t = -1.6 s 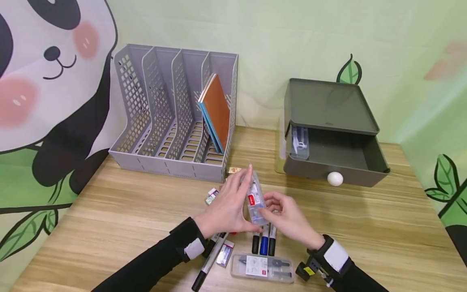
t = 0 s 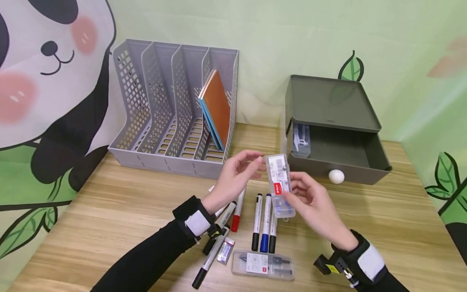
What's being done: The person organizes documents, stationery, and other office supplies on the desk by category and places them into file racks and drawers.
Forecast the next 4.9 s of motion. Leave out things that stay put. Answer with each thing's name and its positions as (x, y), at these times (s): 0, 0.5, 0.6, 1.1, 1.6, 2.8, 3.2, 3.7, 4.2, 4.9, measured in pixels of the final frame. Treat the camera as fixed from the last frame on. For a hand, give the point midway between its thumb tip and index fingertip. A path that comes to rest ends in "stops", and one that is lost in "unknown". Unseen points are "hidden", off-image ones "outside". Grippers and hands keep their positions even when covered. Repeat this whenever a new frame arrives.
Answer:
clear plastic case with blue compass: (280, 186) (323, 148) (328, 145) (334, 149) (328, 144) (320, 142) stops
clear plastic case with gray compass: (263, 264) (263, 264) (263, 264) (263, 264) (263, 264) (263, 264) (263, 264) (266, 265) (267, 260) (265, 246)
left hand: (258, 158) (286, 155) (289, 156) (291, 158) (292, 160) (285, 166) (267, 201) (258, 253) (254, 253) (254, 243)
right hand: (277, 183) (317, 145) (323, 141) (326, 141) (322, 135) (318, 145) (310, 179) (291, 203) (287, 206) (283, 208)

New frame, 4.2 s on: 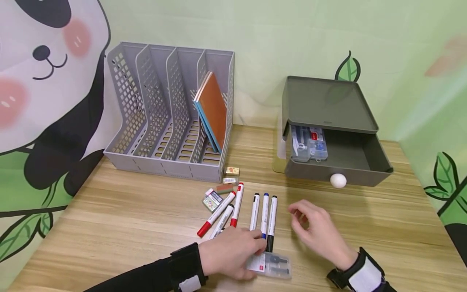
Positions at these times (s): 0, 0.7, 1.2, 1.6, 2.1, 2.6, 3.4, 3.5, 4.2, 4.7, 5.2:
clear plastic case with gray compass: (264, 264) (262, 250) (266, 234) (270, 222) (275, 219) (276, 207) (288, 193) (291, 190) (331, 160) (348, 157) (348, 152)
left hand: (252, 256) (251, 246) (252, 232) (256, 221) (257, 215) (261, 213) (274, 200) (274, 197) (292, 161) (297, 164) (296, 164)
right hand: (285, 209) (281, 211) (280, 208) (276, 206) (280, 199) (278, 195) (286, 188) (290, 186) (328, 151) (341, 146) (342, 139)

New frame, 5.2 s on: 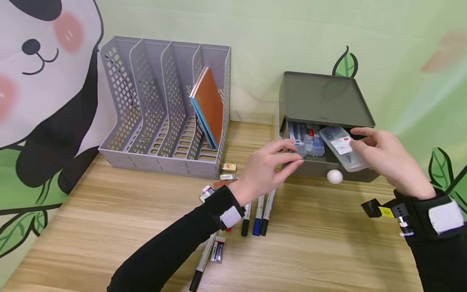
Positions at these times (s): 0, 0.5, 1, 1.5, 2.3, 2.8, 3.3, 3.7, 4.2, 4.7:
clear plastic case with gray compass: (344, 148) (337, 145) (334, 143) (333, 142) (336, 141) (336, 141) (336, 141) (336, 141) hidden hidden
dark gray drawer with white knob: (334, 159) (334, 159) (334, 159) (334, 159) (334, 159) (336, 157) (336, 152) (331, 144) (326, 133) (326, 133)
left hand: (293, 161) (293, 161) (293, 161) (293, 160) (284, 165) (287, 170) (286, 164) (285, 152) (285, 141) (282, 142)
right hand: (338, 136) (339, 136) (322, 145) (318, 148) (334, 170) (323, 174) (320, 166) (320, 155) (317, 141) (320, 146)

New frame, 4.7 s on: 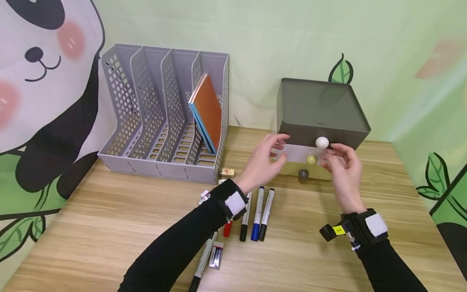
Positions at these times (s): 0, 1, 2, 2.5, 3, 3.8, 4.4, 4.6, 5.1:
white drawer with yellow knob: (312, 155) (312, 155) (315, 162) (315, 160) (317, 169) (318, 175) stops
black-capped marker: hidden hidden hidden hidden hidden hidden (211, 227) (216, 218) (220, 218)
left hand: (279, 146) (273, 154) (272, 162) (272, 163) (270, 177) (265, 190) (219, 206) (211, 217) (211, 222)
right hand: (317, 150) (296, 158) (311, 170) (301, 164) (304, 179) (304, 187) (259, 204) (251, 207) (249, 209)

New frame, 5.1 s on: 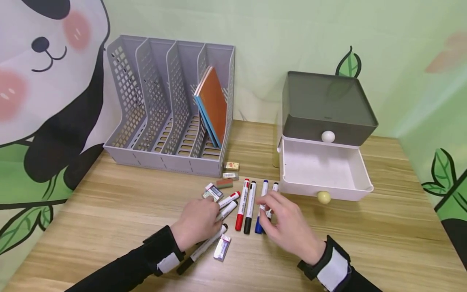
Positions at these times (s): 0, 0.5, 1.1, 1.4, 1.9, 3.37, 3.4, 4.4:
black-capped marker: (225, 212) (227, 209) (249, 201) (258, 200) (275, 191) (295, 159) (293, 159) (285, 163)
left hand: (216, 215) (217, 215) (246, 201) (255, 200) (262, 188) (282, 172) (283, 172) (271, 173)
right hand: (254, 203) (256, 203) (257, 192) (258, 190) (272, 181) (290, 157) (290, 157) (287, 159)

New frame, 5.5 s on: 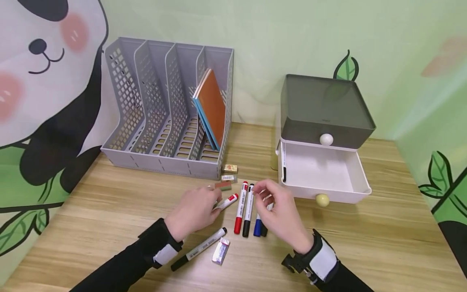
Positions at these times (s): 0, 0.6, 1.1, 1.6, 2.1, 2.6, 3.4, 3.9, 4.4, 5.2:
red-capped marker: (225, 204) (224, 205) (225, 207) (226, 201) (240, 197) (249, 196) (280, 177) (302, 172) (302, 169) (288, 164)
left hand: (219, 202) (214, 207) (211, 211) (215, 208) (237, 201) (246, 198) (258, 190) (280, 177) stops
right hand: (251, 191) (248, 195) (248, 196) (250, 196) (250, 187) (247, 186) (273, 168) (290, 159) (290, 160) (287, 157)

